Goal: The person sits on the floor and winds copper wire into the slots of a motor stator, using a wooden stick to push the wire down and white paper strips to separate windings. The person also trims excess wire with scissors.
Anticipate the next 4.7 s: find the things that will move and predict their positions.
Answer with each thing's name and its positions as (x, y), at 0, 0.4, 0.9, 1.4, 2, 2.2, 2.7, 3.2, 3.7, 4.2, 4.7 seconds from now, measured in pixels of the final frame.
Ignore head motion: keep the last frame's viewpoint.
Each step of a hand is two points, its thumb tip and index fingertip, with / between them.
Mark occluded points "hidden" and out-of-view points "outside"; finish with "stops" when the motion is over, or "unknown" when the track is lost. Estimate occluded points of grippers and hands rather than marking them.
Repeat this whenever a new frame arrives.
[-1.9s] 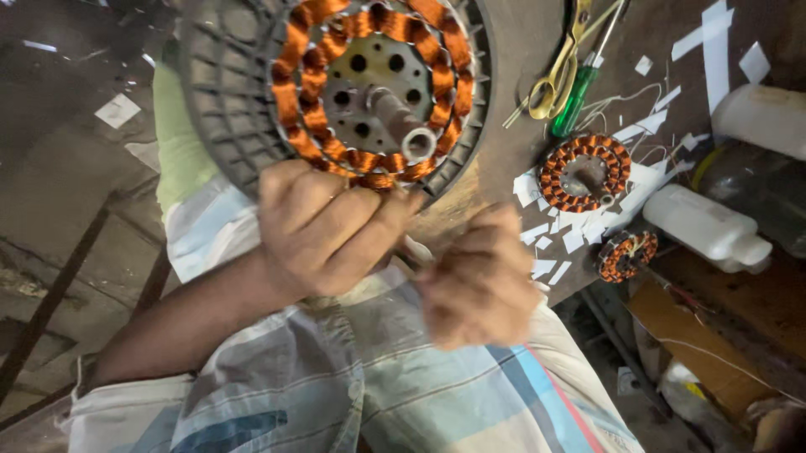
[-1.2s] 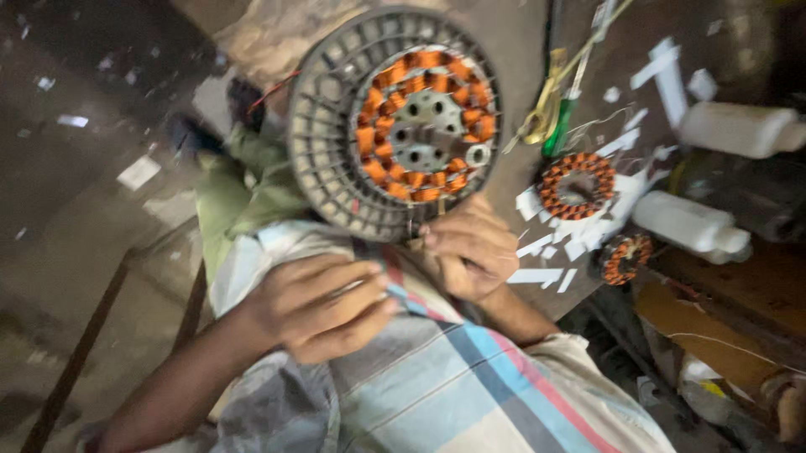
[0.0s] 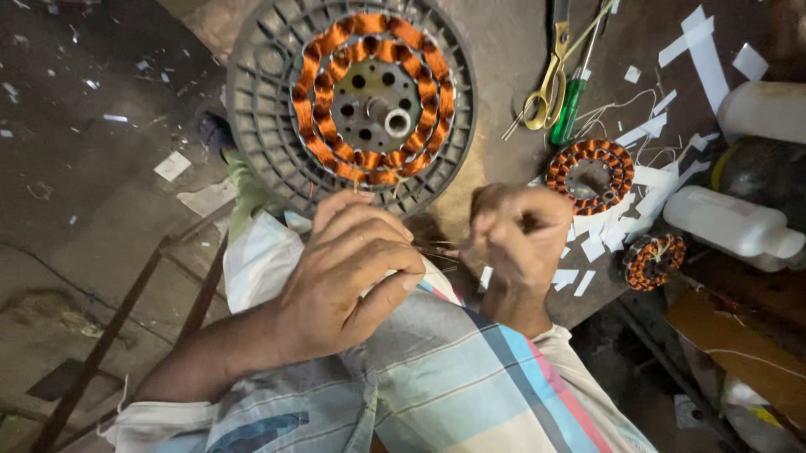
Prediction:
thin cream wire sleeve: hidden (458, 253) (452, 254) (458, 266) (453, 240) (460, 233) (408, 223) (396, 242) (382, 270) hidden hidden
left hand: (412, 280)/(415, 269) (414, 277)/(412, 265) (417, 274)/(410, 260) (421, 270)/(413, 261) (403, 237)/(402, 235) (388, 217)/(386, 219) (385, 202)/(380, 198) (389, 239)/(380, 232) (365, 255)/(367, 231) (352, 218)/(328, 169) (408, 258)/(418, 268)
right hand: (500, 224)/(506, 206) (484, 258)/(485, 238) (488, 257)/(492, 233) (474, 284)/(487, 259) (458, 254)/(477, 236) (453, 244)/(476, 230) (466, 259)/(459, 243) (385, 317)/(390, 273) (395, 340)/(399, 288) (414, 275)/(401, 258) (756, 63)/(777, 58)

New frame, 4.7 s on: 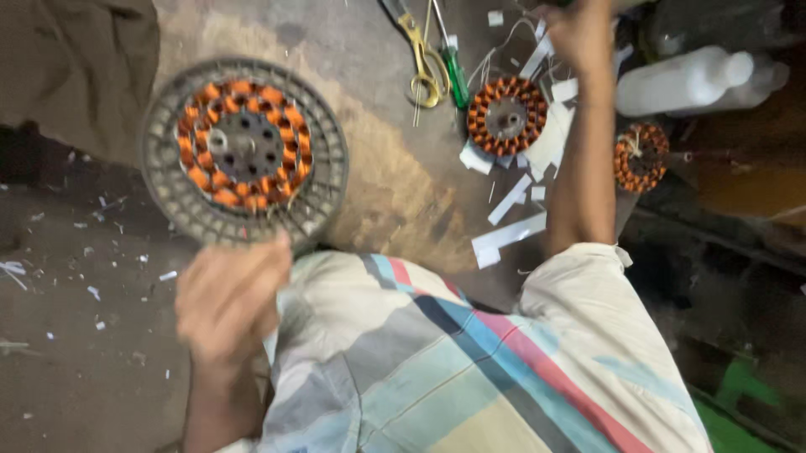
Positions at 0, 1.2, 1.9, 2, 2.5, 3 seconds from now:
large copper-wound stator with steel shaft: (244, 145) (245, 166) (232, 157) (236, 156) (240, 152) (236, 160)
grey ribbed plastic spool: (244, 156) (233, 155) (223, 137) (227, 135) (230, 129) (228, 139)
small white paper piece: hidden (304, 140) (257, 179) (255, 178) (251, 175) hidden
left hand: (274, 260)/(279, 263) (278, 226)/(137, 148) (242, 211)/(138, 137) (244, 212)/(146, 140) (246, 205)/(156, 137) (245, 213)/(151, 135)
right hand: (542, 1)/outside (321, 150)/(316, 138) (270, 177)/(264, 153) (268, 175)/(263, 154) (260, 173)/(258, 160) (272, 190)/(260, 156)

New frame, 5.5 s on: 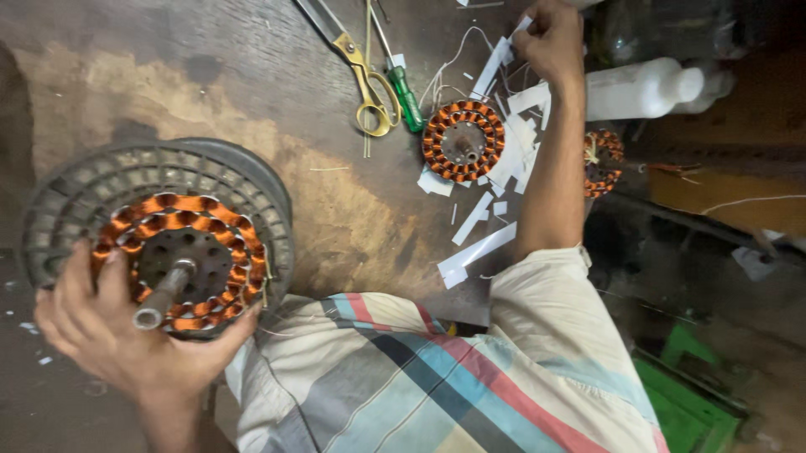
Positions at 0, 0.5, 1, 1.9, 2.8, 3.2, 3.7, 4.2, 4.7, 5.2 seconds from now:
large copper-wound stator with steel shaft: (183, 264) (193, 262) (200, 254) (191, 248) (203, 254) stops
grey ribbed plastic spool: (157, 239) (171, 238) (175, 233) (171, 226) (186, 241) stops
brass-handled scissors: (354, 60) (354, 60) (354, 60) (354, 60) (363, 65) (377, 79) (377, 200) (387, 204) stops
white paper strip: hidden hidden hidden hidden (332, 223) (332, 194) (339, 169) (329, 169) (339, 170) (340, 174)
left hand: (250, 300)/(118, 256) (262, 292)/(136, 254) (267, 285)/(138, 240) (257, 280)/(123, 232) (336, 230)/(332, 218) (333, 198)/(329, 186) (339, 171)/(337, 163) (335, 168)/(330, 159) (341, 172)/(338, 162) (342, 176)/(337, 166)

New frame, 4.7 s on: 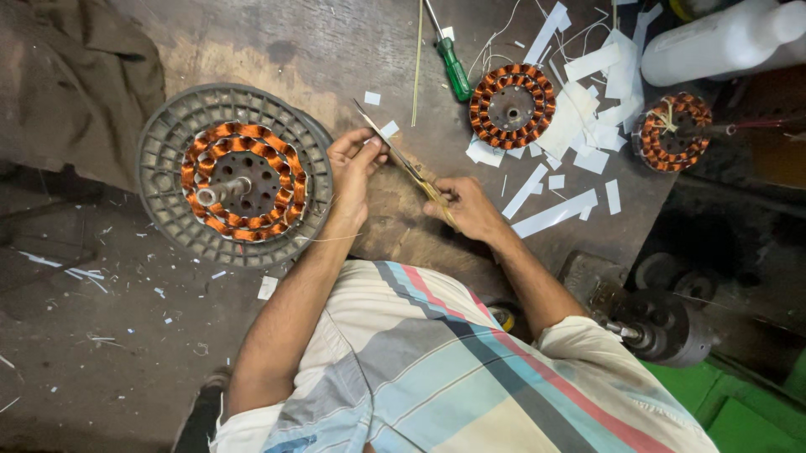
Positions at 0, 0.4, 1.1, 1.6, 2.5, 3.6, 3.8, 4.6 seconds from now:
grey ribbed plastic spool: (236, 176) (236, 176) (236, 176) (236, 176) (231, 170) (228, 161) (233, 161) (232, 174)
brass-handled scissors: (417, 177) (420, 180) (447, 132) (440, 106) stops
white paper strip: (375, 138) (376, 142) (386, 156) (405, 185) hidden hidden hidden hidden
small white paper square: (389, 128) (389, 131) (389, 109) (389, 109) hidden hidden hidden (401, 134)
left hand: (377, 140)/(375, 132) (377, 144)/(374, 136) (384, 161)/(384, 147) (388, 260)/(391, 237) (234, 248)/(228, 229) (232, 240)/(230, 221) (240, 239)/(235, 222) (272, 238)/(270, 218)
right hand: (423, 209)/(439, 208) (424, 211)/(444, 210) (447, 178)/(460, 158) (410, 179)/(414, 173) (274, 209)/(274, 193) (257, 208)/(219, 172) (243, 206)/(201, 170) (391, 174)/(384, 142)

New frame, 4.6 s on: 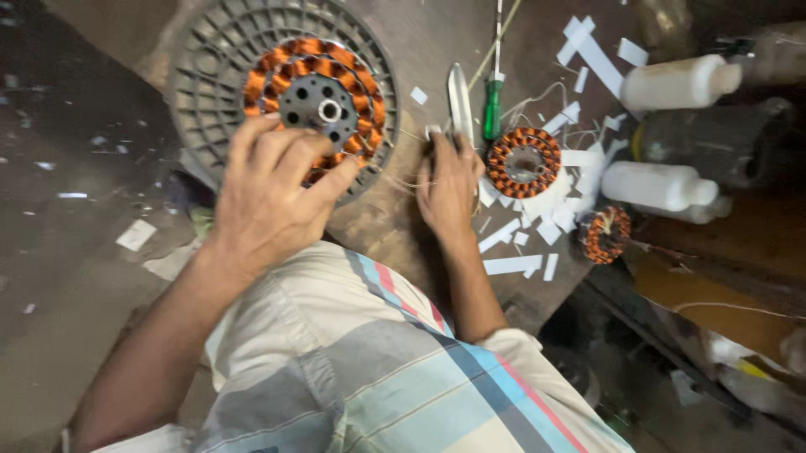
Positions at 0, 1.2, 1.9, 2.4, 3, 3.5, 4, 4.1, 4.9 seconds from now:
large copper-wound stator with steel shaft: (314, 108) (320, 109) (322, 94) (319, 91) (320, 93) (308, 101) (303, 99) (309, 105) (307, 113)
grey ribbed plastic spool: (285, 101) (286, 92) (282, 85) (280, 85) (279, 85) (266, 82) (268, 89) (277, 99) (275, 104)
small white paper square: (418, 96) hidden hidden hidden hidden hidden hidden (417, 177) (394, 175)
small white paper square: (432, 131) (410, 170) hidden hidden hidden hidden hidden hidden hidden
left hand: (333, 183)/(349, 160) (343, 196)/(362, 181) (351, 187)/(352, 167) (350, 180)/(346, 161) (353, 177)/(347, 160) (339, 186)/(350, 162) (314, 186)/(351, 159) (323, 185)/(357, 158) (347, 186)/(372, 156)
right hand: (422, 163)/(431, 131) (413, 180)/(412, 169) (369, 153)/(389, 126) (375, 143)/(391, 124) (379, 142)/(395, 128) (440, 106)/(452, 95) (400, 173)/(420, 135) (382, 209)/(404, 173) (394, 179)/(394, 171)

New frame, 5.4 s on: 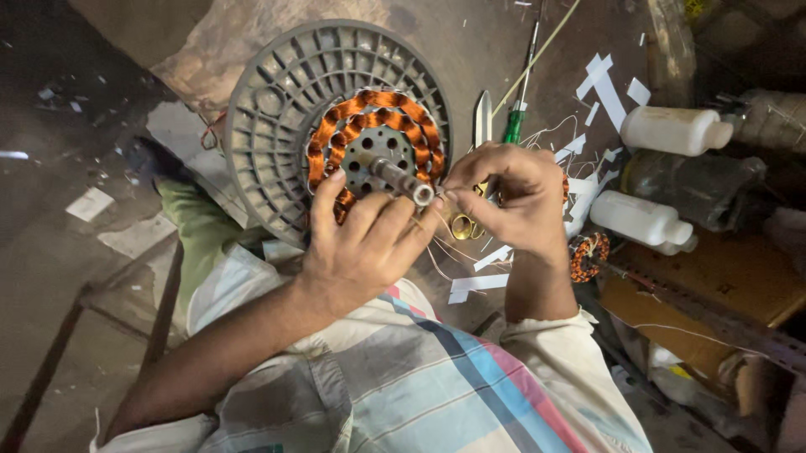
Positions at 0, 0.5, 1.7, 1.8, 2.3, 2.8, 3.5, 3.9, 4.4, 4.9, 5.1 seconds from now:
large copper-wound stator with steel shaft: (375, 157) (381, 151) (383, 148) (384, 154) (385, 168) (374, 177) stops
grey ribbed plastic spool: (340, 136) (334, 128) (334, 132) (336, 134) (357, 161) (371, 183) (371, 183) (361, 178) outside stops
red and black twisted wire: (214, 123) (214, 123) (214, 123) (214, 123) hidden hidden hidden (185, 82) (144, 222) hidden hidden
left hand: (419, 228)/(432, 201) (420, 218)/(425, 194) (417, 224)/(425, 192) (420, 227)/(427, 195) (376, 257)/(389, 250) (410, 260)/(446, 227) (256, 267)/(251, 274) (220, 126)/(174, 94) (84, 303)/(96, 292) outside (490, 297)/(509, 262)
right hand: (458, 190)/(471, 186) (443, 182)/(476, 171) (447, 176)/(440, 166) (449, 180)/(443, 167) (421, 259)/(428, 208) (440, 248)/(441, 243) (425, 167)/(416, 160) (384, 154)/(382, 130) (354, 239)/(349, 220) outside (559, 350)/(595, 338)

